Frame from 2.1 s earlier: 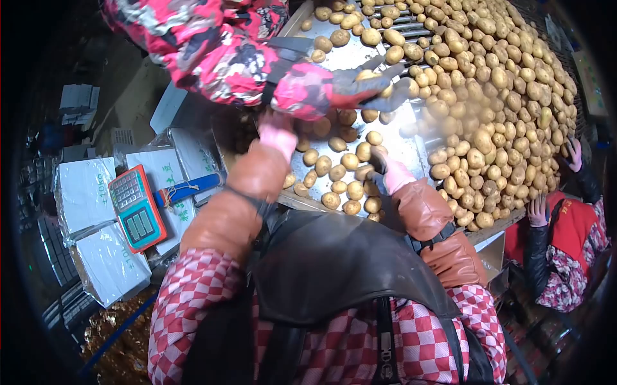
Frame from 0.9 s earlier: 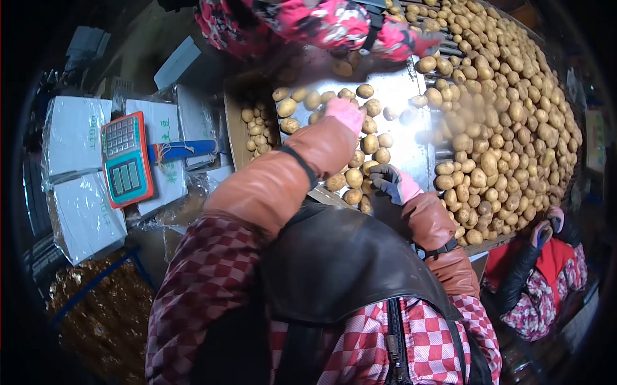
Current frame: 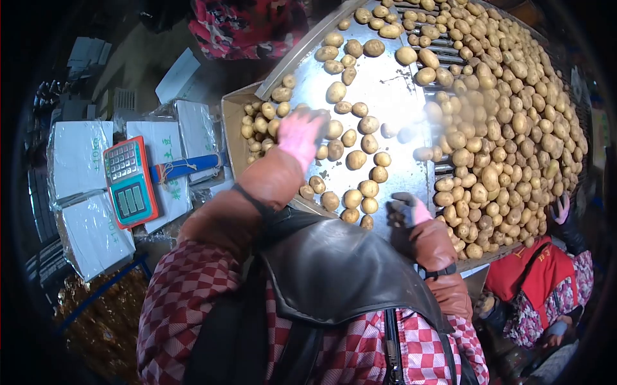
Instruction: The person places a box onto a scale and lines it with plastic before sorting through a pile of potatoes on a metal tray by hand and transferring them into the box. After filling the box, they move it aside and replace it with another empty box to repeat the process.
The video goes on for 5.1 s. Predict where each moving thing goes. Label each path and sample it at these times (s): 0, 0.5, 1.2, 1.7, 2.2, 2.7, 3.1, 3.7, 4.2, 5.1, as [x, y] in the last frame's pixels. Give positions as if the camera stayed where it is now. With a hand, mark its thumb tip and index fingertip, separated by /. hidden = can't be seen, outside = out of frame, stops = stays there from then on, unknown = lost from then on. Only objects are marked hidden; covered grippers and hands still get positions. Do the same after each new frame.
pair of small potatoes: hidden [400, 192] [416, 193] [417, 206] [422, 232] [425, 249] [395, 310] [372, 329] [416, 320] hidden
oval brownish potato: hidden hidden hidden hidden hidden [401, 164] [439, 283] hidden hidden hidden
left hand: [321, 136]/[328, 118] [380, 136]/[384, 121] [361, 155]/[365, 132] [361, 134]/[377, 122] [418, 115]/[422, 103] [409, 183]/[399, 189] [443, 273]/[441, 270] [376, 209]/[390, 196] [376, 213]/[387, 203] [366, 183]/[373, 164]
right hand: [396, 203]/[395, 196] [405, 175]/[400, 156] [427, 186]/[418, 174] [436, 197]/[416, 190] [449, 245]/[437, 219] [442, 249]/[427, 234] [401, 311]/[404, 303] [383, 334]/[383, 327] [424, 324]/[421, 315] [436, 248]/[430, 234]

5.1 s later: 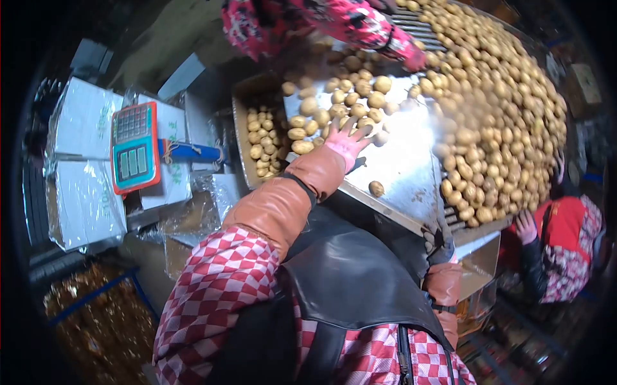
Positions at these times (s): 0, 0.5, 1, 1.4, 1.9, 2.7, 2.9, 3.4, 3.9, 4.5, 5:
plastic-lined cardboard box of potatoes: [260, 130] [260, 130] [260, 130] [252, 118] [236, 122] [250, 123] [254, 129] [254, 128] [254, 127] [250, 140] [256, 145]
left hand: [370, 159]/[376, 140] [324, 125]/[329, 109] [242, 174]/[244, 174] [252, 152]/[249, 152] [233, 153]/[233, 153] [245, 164]/[244, 166] [242, 163]/[242, 148] [273, 179]/[275, 155] [260, 163]/[260, 158] [235, 168]/[231, 172] [237, 166]/[232, 173]
right hand: [450, 228]/[441, 217] [400, 175]/[390, 177] [345, 192]/[335, 188] [324, 205]/[333, 200] [293, 170]/[296, 168] [315, 174]/[320, 173] [313, 168]/[316, 164] [311, 169]/[310, 161] [318, 173]/[314, 163] [291, 174]/[288, 162] [301, 165]/[301, 156]

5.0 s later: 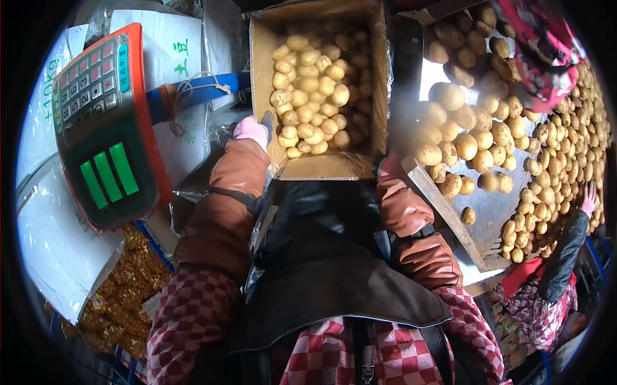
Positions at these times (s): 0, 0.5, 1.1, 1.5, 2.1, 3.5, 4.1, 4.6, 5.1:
plastic-lined cardboard box of potatoes: [318, 93] [347, 97] [334, 92] [333, 88] [333, 88] [330, 87] [365, 71] stops
round yellow potato: hidden hidden hidden hidden [389, 210] hidden [454, 228] [511, 251] [518, 259]
left hand: [273, 114]/[262, 120] [298, 125]/[295, 122] [365, 135]/[364, 129] [370, 127]/[365, 117] [336, 95]/[348, 66] [276, 116]/[275, 111] [337, 115]/[326, 79] [468, 169]/[488, 146] [469, 164]/[486, 148]
right hand: [387, 148]/[389, 133] [415, 173]/[422, 160] [411, 185]/[416, 180] [398, 200]/[389, 190] [390, 195]/[381, 189] [392, 172]/[403, 170] [475, 222]/[457, 200] [507, 262]/[519, 240] [515, 269]/[523, 247]

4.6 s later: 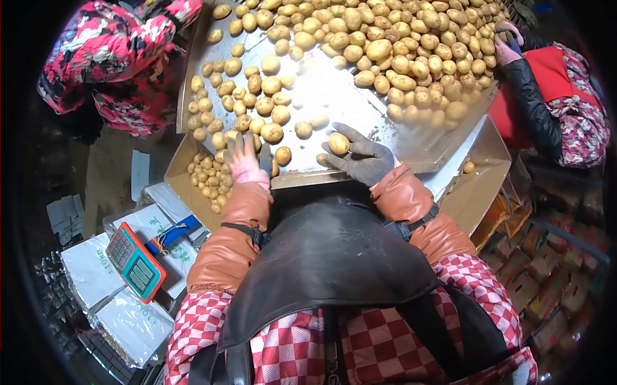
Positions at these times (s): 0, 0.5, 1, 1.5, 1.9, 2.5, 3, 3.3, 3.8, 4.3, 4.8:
round yellow potato: [338, 143] [380, 130] [378, 121] [369, 128] [386, 143] hidden hidden hidden hidden hidden hidden
left hand: [270, 150]/[253, 131] [265, 149]/[254, 133] [338, 166]/[340, 136] [289, 98]/[289, 88] [308, 93]/[308, 83] [208, 131]/[200, 121] [319, 147]/[319, 130] [228, 155]/[213, 145] [222, 162]/[216, 145] [239, 153]/[226, 147] [245, 168]/[248, 155]
right hand: [347, 153]/[338, 128] [385, 141]/[373, 118] [386, 128]/[383, 122] [379, 133]/[372, 131] [403, 129]/[394, 129] [388, 121]/[380, 118] [357, 127]/[351, 122] [355, 123]/[350, 115] [281, 103]/[282, 88] [269, 132]/[265, 131] [248, 145]/[243, 140]

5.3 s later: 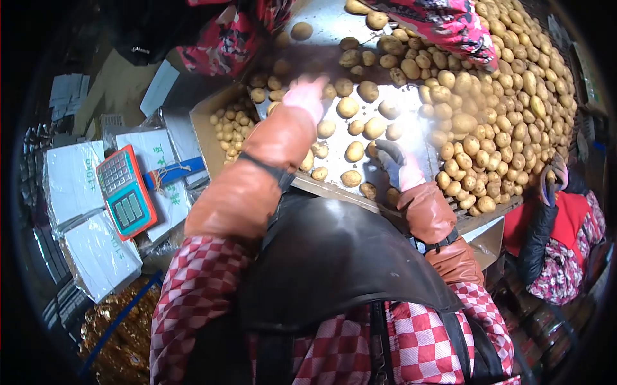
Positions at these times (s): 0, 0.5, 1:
left hand: [322, 98]/[329, 76] [343, 100]/[341, 79] [274, 120]/[258, 98]
right hand: [383, 154]/[382, 142] [419, 161]/[417, 152] [432, 131]/[429, 119]

